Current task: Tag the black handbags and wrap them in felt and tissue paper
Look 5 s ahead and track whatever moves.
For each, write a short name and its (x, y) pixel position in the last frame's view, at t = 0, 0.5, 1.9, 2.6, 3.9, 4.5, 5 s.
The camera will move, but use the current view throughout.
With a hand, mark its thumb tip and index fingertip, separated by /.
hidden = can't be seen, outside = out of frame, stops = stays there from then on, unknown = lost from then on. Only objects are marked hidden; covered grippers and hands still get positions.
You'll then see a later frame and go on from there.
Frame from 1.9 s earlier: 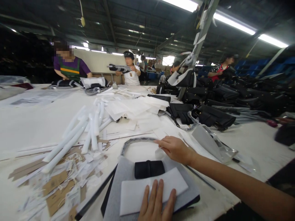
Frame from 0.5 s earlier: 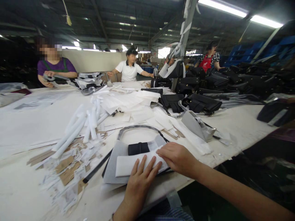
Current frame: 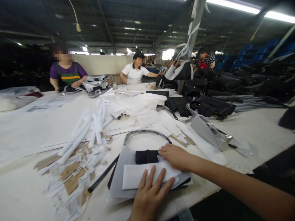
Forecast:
translucent tissue paper strip: (165, 160) (163, 157) (182, 217) (173, 173) (169, 165) (167, 168) (168, 167)

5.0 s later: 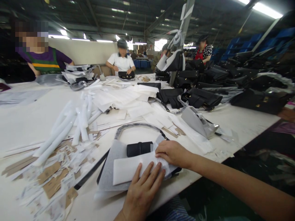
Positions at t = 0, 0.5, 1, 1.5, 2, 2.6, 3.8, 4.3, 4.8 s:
translucent tissue paper strip: (159, 158) (160, 158) (170, 168) (173, 189) (161, 162) (160, 159) stops
left hand: (160, 184)/(166, 172) (159, 181)/(165, 168) (156, 180)/(162, 164) (160, 183)/(166, 171) (159, 184)/(162, 175) (156, 182)/(162, 169) unknown
right hand: (156, 155)/(157, 157) (159, 153)/(159, 155) (178, 166)/(174, 165) (187, 200)/(179, 203) (155, 152)/(155, 154) (156, 153)/(157, 152) (213, 114)/(208, 119) (233, 129)/(227, 133) (226, 139)/(224, 141)

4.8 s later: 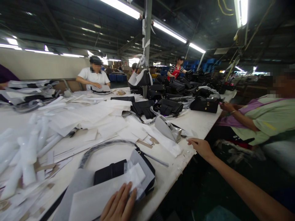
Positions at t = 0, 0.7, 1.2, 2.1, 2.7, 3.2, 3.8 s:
right hand: (186, 140)/(186, 141) (135, 191)/(141, 186) (129, 178)/(132, 170) (128, 155)/(129, 151) (128, 173)/(120, 161) (127, 169)/(122, 165) (133, 195)/(125, 182)

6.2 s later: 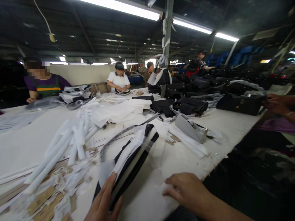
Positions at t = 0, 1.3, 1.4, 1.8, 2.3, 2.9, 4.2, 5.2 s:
black handbag wrapped in felt and white padding: (128, 165) (118, 157) (117, 156) (113, 152) (114, 153) (115, 152) (151, 168) (149, 173)
translucent tissue paper strip: (146, 141) (129, 134) (128, 134) (123, 131) (125, 132) (125, 130) (168, 156) (165, 161)
translucent tissue paper strip: hidden (148, 190) (147, 189) (128, 183) (154, 187) (145, 187) hidden (130, 144)
left hand: (114, 193)/(113, 176) (102, 190)/(94, 174) (101, 189)/(92, 174) (98, 187)/(88, 174) (99, 186)/(90, 171) (99, 185)/(91, 170) (139, 197)/(146, 185) (143, 203)/(151, 190)

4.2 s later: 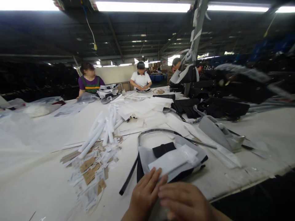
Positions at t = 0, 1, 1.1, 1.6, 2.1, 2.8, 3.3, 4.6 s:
translucent tissue paper strip: hidden (151, 137) (149, 150) (167, 188) (168, 180) (149, 142) (150, 152) (155, 161)
left hand: (157, 183)/(165, 176) (161, 189)/(169, 181) (161, 189)/(168, 181) (161, 191)/(165, 183) (161, 189)/(166, 183) (163, 186)/(168, 181) (161, 185)/(168, 181) (154, 187)/(161, 175)
right hand: (168, 213)/(156, 204) (151, 138)/(152, 138) (158, 152)/(154, 151) (162, 185)/(156, 165) (159, 174)/(157, 171) (147, 135)/(147, 135) (150, 147)/(151, 146) (161, 173)/(159, 176)

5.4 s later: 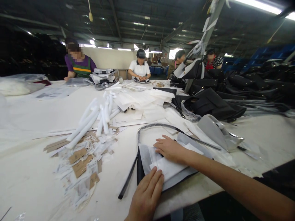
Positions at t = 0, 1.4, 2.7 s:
translucent tissue paper strip: (192, 150) (196, 155) (188, 153)
translucent tissue paper strip: (157, 157) outside (157, 167)
left hand: (159, 189)/(164, 177) (157, 183)/(163, 171) (151, 186)/(158, 176)
right hand: (155, 150)/(153, 149) outside (157, 163)/(160, 166)

